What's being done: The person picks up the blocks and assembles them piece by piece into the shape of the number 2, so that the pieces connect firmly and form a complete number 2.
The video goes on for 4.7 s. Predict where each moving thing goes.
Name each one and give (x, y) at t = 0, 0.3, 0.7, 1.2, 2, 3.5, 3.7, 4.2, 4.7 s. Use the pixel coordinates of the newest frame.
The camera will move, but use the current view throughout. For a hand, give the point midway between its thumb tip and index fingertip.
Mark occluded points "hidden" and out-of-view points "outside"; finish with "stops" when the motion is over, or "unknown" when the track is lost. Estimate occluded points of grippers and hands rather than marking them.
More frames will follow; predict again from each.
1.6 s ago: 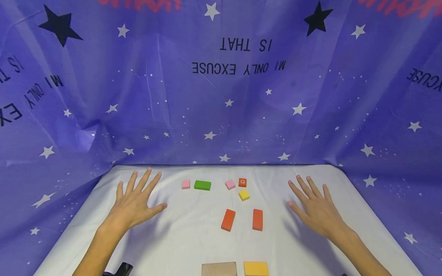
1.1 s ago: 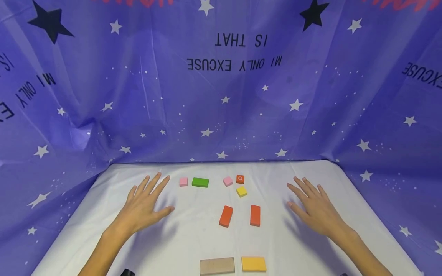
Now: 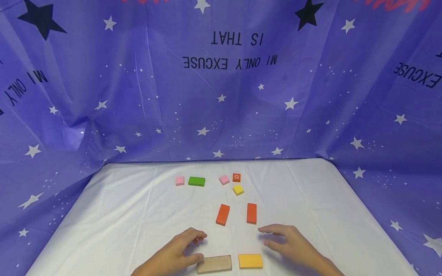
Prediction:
long natural wood block: (214, 264) (214, 264) (214, 264) (214, 264) (213, 254) stops
yellow rectangular block: (251, 261) (251, 261) (251, 261) (250, 261) (250, 259) (240, 250) stops
left hand: (204, 248) (208, 260) (211, 265) (212, 269) (211, 258) stops
right hand: (261, 238) (253, 255) (249, 263) (247, 264) (247, 264) (231, 255) (230, 256) (227, 257) (226, 256)

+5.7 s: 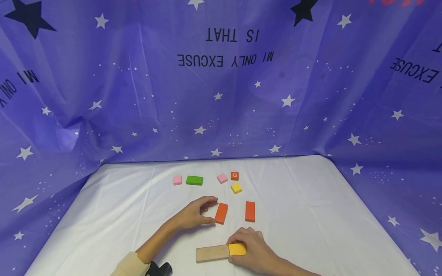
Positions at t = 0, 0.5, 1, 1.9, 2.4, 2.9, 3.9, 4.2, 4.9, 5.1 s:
red-orange rectangular block: (221, 213) (221, 213) (219, 213) (215, 227) (213, 232) stops
left hand: (215, 212) (218, 212) (216, 214) (210, 227) (209, 232) stops

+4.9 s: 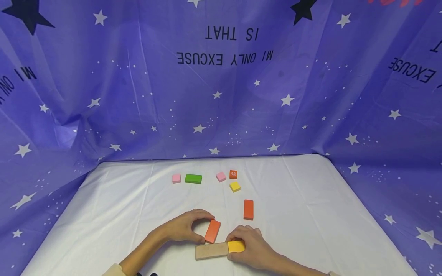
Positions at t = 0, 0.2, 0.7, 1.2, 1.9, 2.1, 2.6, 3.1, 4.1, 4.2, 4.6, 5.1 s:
red-orange rectangular block: (249, 209) (249, 209) (249, 209) (249, 209) (249, 209) (249, 209) (249, 209) (249, 209) (248, 209) (248, 209) (246, 210) (237, 208)
left hand: (208, 232) (208, 231) (209, 226) (209, 231) (212, 246) (211, 248) (213, 252) (214, 256) (215, 258) stops
right hand: (225, 253) (225, 253) (225, 253) (225, 253) (225, 253) (225, 253) (228, 246) (246, 215) (249, 211) (249, 211) (246, 212) (237, 209)

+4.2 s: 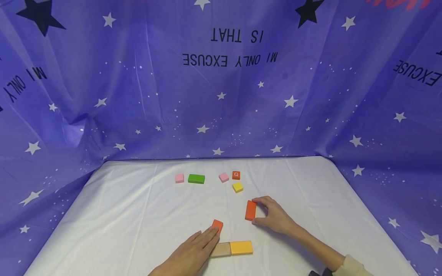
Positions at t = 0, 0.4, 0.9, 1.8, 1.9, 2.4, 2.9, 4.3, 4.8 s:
red-orange rectangular block: (251, 210) (249, 210) (239, 208) (225, 212) stops
right hand: (251, 212) (249, 212) (240, 210) (225, 216) (225, 216) (224, 216) (224, 216) (224, 215) (232, 203)

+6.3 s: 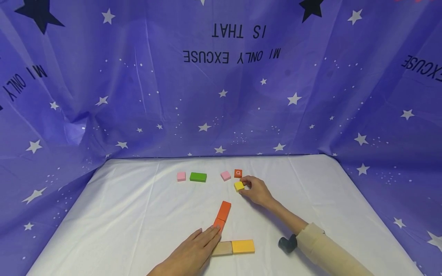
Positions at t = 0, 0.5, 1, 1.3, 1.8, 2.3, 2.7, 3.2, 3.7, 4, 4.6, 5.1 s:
small yellow square block: (239, 186) (238, 187) (234, 190) (231, 192) (228, 194) stops
right hand: (239, 188) (238, 189) (234, 192) (231, 194) (229, 197) (229, 198) (229, 198) (228, 199) (228, 199) (229, 199) (232, 188) (228, 175)

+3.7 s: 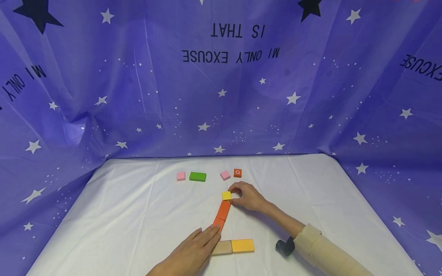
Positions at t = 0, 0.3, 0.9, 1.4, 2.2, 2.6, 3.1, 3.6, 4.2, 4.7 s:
small pink square block: (225, 175) (225, 175) (225, 175) (225, 175) (224, 176) (224, 177) (223, 182) (222, 185) stops
left hand: (217, 254) (216, 248) (217, 251) (217, 250) (218, 251) (216, 246) stops
right hand: (228, 199) (229, 198) (231, 187) (228, 175) (224, 176) (224, 179) (223, 184) (222, 187) stops

